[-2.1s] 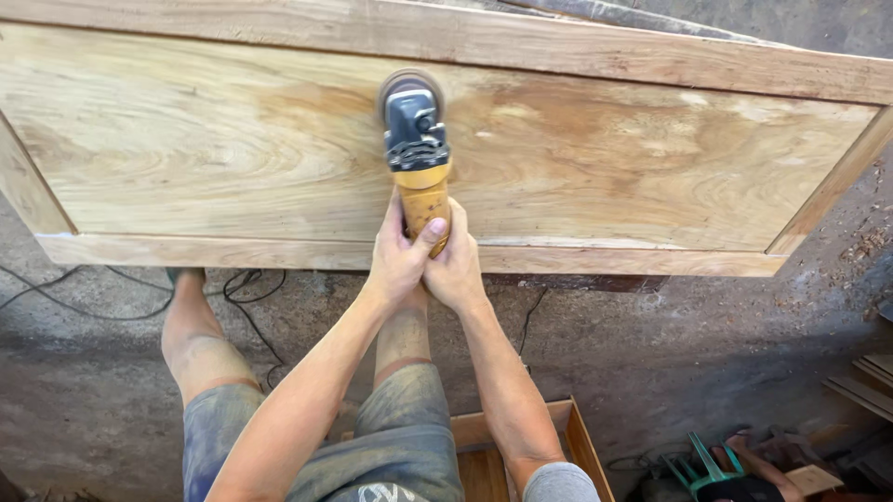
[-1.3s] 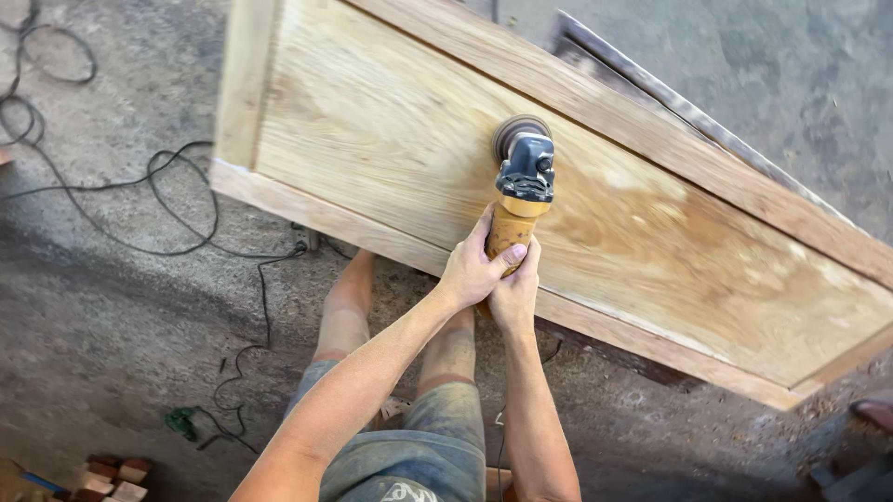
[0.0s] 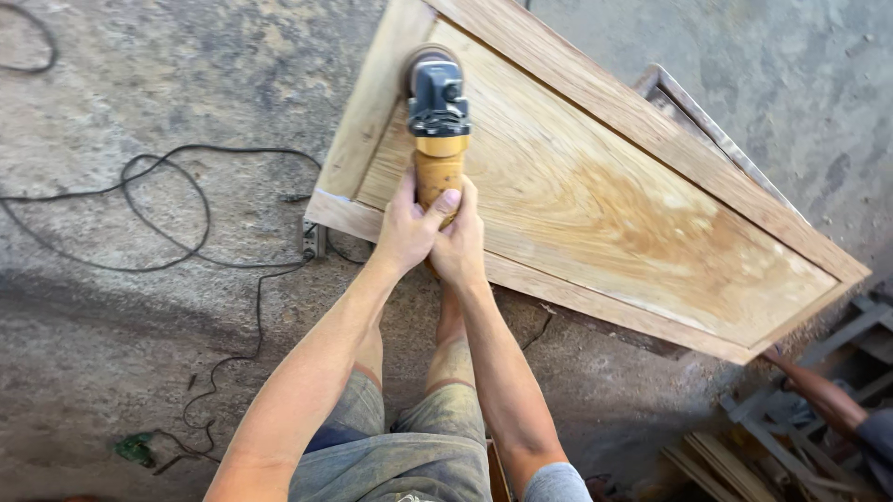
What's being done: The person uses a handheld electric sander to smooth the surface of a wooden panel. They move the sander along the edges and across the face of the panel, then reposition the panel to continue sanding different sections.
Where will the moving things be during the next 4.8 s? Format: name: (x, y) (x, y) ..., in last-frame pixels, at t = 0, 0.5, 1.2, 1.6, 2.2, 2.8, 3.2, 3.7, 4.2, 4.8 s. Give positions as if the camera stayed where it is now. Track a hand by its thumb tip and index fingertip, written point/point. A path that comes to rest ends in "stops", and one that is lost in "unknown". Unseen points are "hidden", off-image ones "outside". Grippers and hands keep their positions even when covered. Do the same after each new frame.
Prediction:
yellow and black electric sander: (440, 137) (474, 165) (621, 215) (615, 255) (446, 159) (609, 224) (672, 270) (570, 240) (447, 174) (475, 202)
left hand: (463, 195)/(439, 164) (483, 222)/(450, 176) (615, 272)/(586, 218) (608, 301)/(586, 247) (465, 218)/(436, 174) (613, 270)/(584, 222) (664, 310)/(646, 259) (570, 287)/(542, 236) (461, 234)/(425, 186) (485, 255)/(454, 206)
right hand: (426, 209)/(455, 175) (451, 226)/(476, 198) (586, 264)/(606, 248) (577, 289)/(588, 274) (434, 227)/(459, 195) (584, 268)/(605, 249) (635, 297)/(641, 286) (540, 282)/(557, 261) (430, 241)/(458, 209) (455, 255)/(477, 229)

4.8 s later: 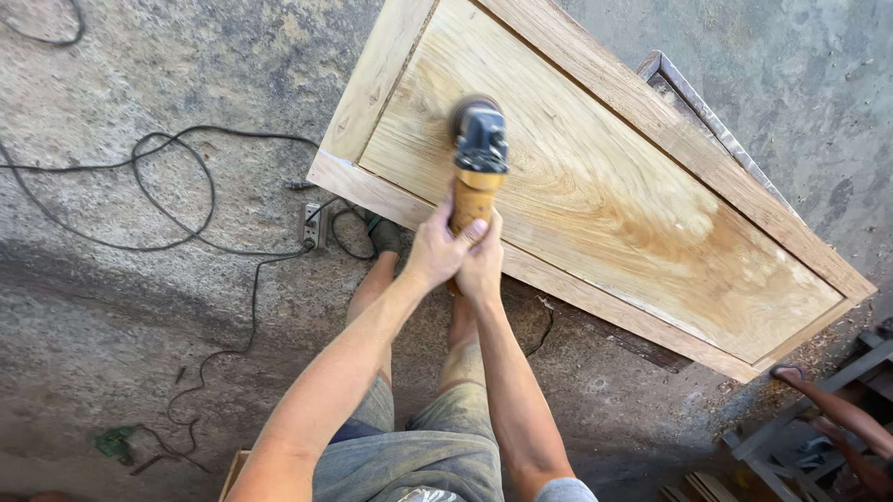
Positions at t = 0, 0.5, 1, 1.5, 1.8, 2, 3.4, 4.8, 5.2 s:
yellow and black electric sander: (479, 170) (498, 173) (611, 247) (525, 174) (475, 123) (453, 138) (660, 263) (470, 189) (559, 240)
left hand: (487, 223)/(457, 176) (509, 228)/(479, 185) (601, 291)/(582, 238) (527, 228)/(494, 179) (483, 181)/(448, 137) (473, 196)/(437, 152) (653, 306)/(632, 255) (481, 245)/(454, 202) (558, 287)/(532, 236)
right hand: (455, 226)/(479, 202) (479, 230)/(505, 206) (578, 282)/(583, 267) (492, 233)/(515, 209) (450, 193)/(477, 166) (441, 206)/(467, 176) (625, 296)/(634, 284) (452, 251)/(478, 224) (532, 284)/(547, 266)

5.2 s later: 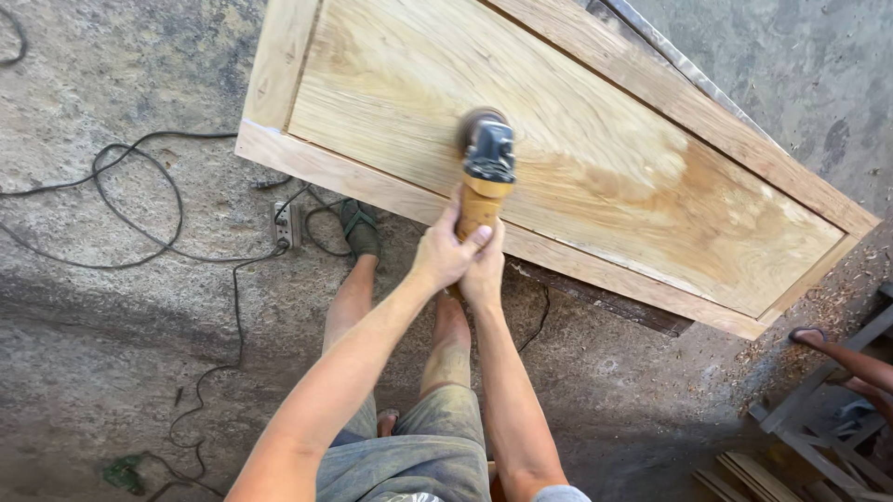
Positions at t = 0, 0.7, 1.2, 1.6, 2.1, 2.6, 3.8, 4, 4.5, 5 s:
yellow and black electric sander: (487, 180) (406, 144) (347, 129) (356, 146) (417, 168) (373, 153) (441, 170) (390, 148) (379, 173) (477, 212)
left hand: (490, 230)/(459, 181) (420, 200)/(383, 155) (367, 183)/(334, 147) (375, 192)/(344, 158) (426, 219)/(407, 196) (397, 206)/(380, 175) (454, 221)/(419, 181) (410, 202)/(376, 165) (404, 220)/(373, 185) (497, 256)/(460, 220)
right hand: (464, 232)/(481, 213) (392, 209)/(418, 181) (338, 198)/(367, 161) (345, 205)/(372, 172) (402, 224)/(427, 200) (374, 213)/(400, 181) (426, 230)/(453, 200) (383, 216)/(409, 182) (380, 231)/(400, 194) (468, 263)/(492, 231)

